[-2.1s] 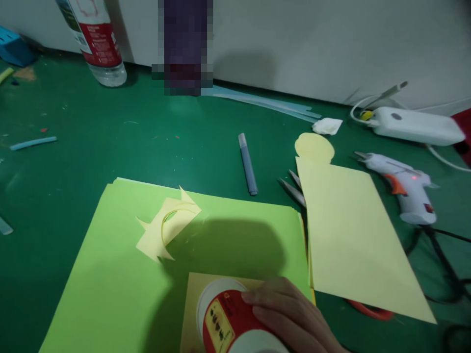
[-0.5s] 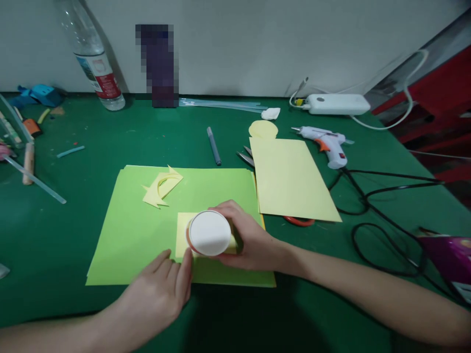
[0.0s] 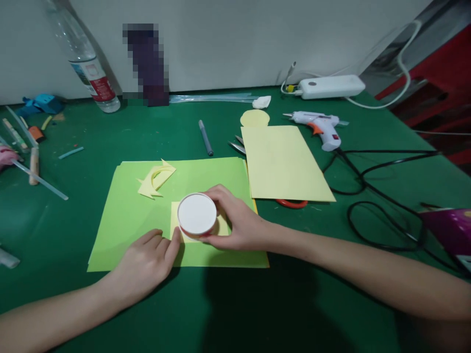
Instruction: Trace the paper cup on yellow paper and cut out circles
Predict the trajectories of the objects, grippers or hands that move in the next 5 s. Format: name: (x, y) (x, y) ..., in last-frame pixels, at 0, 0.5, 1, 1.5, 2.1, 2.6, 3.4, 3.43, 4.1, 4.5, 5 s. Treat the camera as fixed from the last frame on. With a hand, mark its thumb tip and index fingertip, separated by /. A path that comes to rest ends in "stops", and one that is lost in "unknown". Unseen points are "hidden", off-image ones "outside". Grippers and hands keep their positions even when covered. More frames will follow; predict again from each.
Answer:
red and white paper cup: (197, 215) (198, 214) hidden hidden hidden hidden (211, 223) (212, 222) (215, 209) stops
dark gray marker pen: (206, 139) (206, 139) (206, 139) (202, 139) (198, 129) (203, 133) (297, 252) (294, 260) (259, 266) (263, 266) (258, 270)
translucent marker cap: (201, 124) (201, 124) (201, 124) (197, 124) (185, 116) (194, 126) (225, 148) stops
left hand: (163, 243)/(179, 236) (164, 237)/(171, 234) (230, 226)/(243, 193) (219, 221)/(225, 211) (218, 226)/(227, 211) (219, 226)/(228, 210) (220, 232)/(236, 215) (220, 232)/(236, 215) (217, 225)/(219, 227) (219, 223)/(214, 227) (221, 224)/(214, 227)
right hand: (201, 239)/(197, 202) (201, 239)/(196, 201) (203, 234)/(194, 223) (198, 133)/(201, 128) (182, 121)/(184, 127) (191, 124)/(195, 133) (268, 251)/(249, 233) (267, 263)/(246, 246) (230, 251)/(226, 251) (232, 246)/(231, 250) (229, 254)/(228, 254)

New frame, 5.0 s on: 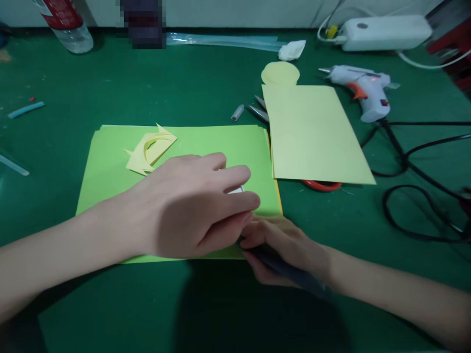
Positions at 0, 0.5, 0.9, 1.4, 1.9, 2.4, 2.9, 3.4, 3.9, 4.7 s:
red and white paper cup: (237, 191) (236, 190) (237, 190) (236, 189) (234, 189) (233, 188) (234, 187) (237, 200) (230, 188) (219, 168)
dark gray marker pen: (284, 268) (299, 254) (304, 242) (309, 231) (319, 235) (333, 229) (341, 216) (338, 201) (385, 123) (287, 117)
left hand: (249, 216)/(231, 215) (250, 215)/(235, 212) (248, 212)/(235, 213) (248, 212)/(237, 210) (248, 209)/(240, 207) (245, 204)/(240, 205) (244, 206)/(236, 205) (244, 207)/(237, 208) (239, 208)/(248, 205) unknown
right hand: (248, 248)/(251, 252) (253, 240)/(258, 245) (259, 235)/(264, 238) (259, 227)/(266, 231) (258, 228)/(266, 229) (253, 221)/(266, 222) (253, 211)/(269, 211) (254, 202)/(270, 202) (271, 167)/(274, 168) (251, 176)/(252, 165)

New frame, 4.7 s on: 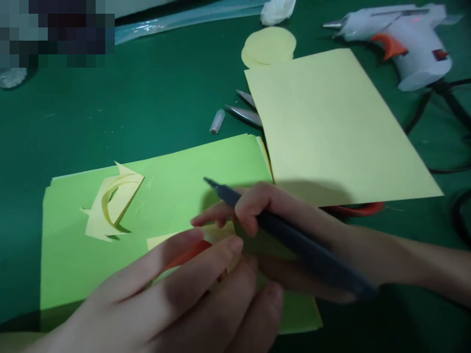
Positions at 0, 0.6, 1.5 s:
dark gray marker pen: (291, 237) (264, 260) (265, 260)
right hand: (244, 261)/(242, 249) (233, 279)/(241, 261) (238, 319)/(222, 280)

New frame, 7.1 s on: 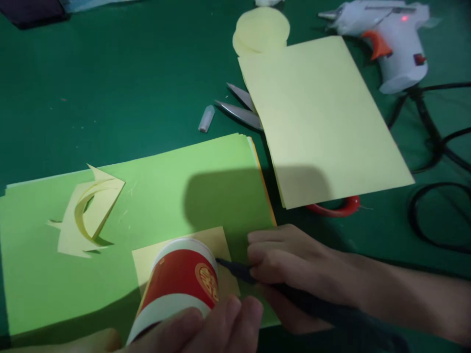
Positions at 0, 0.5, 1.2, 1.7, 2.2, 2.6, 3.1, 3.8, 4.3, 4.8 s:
dark gray marker pen: (309, 302) (286, 293) (291, 276) (281, 266) (323, 335) outside outside outside outside outside
right hand: (253, 280)/(271, 299) (245, 272)/(262, 289) (237, 268)/(260, 283) (235, 270)/(245, 272) (264, 306)/(292, 333) (256, 333)/outside (251, 346)/outside outside outside outside

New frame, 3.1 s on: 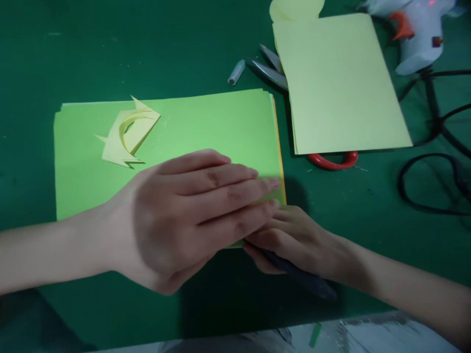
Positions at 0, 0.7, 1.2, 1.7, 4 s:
dark gray marker pen: (291, 270) (267, 289) (268, 294) (217, 331) (255, 163)
left hand: (234, 232)/(275, 214) (238, 243)/(276, 215) (241, 243)/(277, 216) unknown
right hand: (247, 238)/(262, 259) (238, 250)/(247, 272) (228, 252)/(236, 267) (195, 268)/(190, 271) (237, 149)/(229, 163)

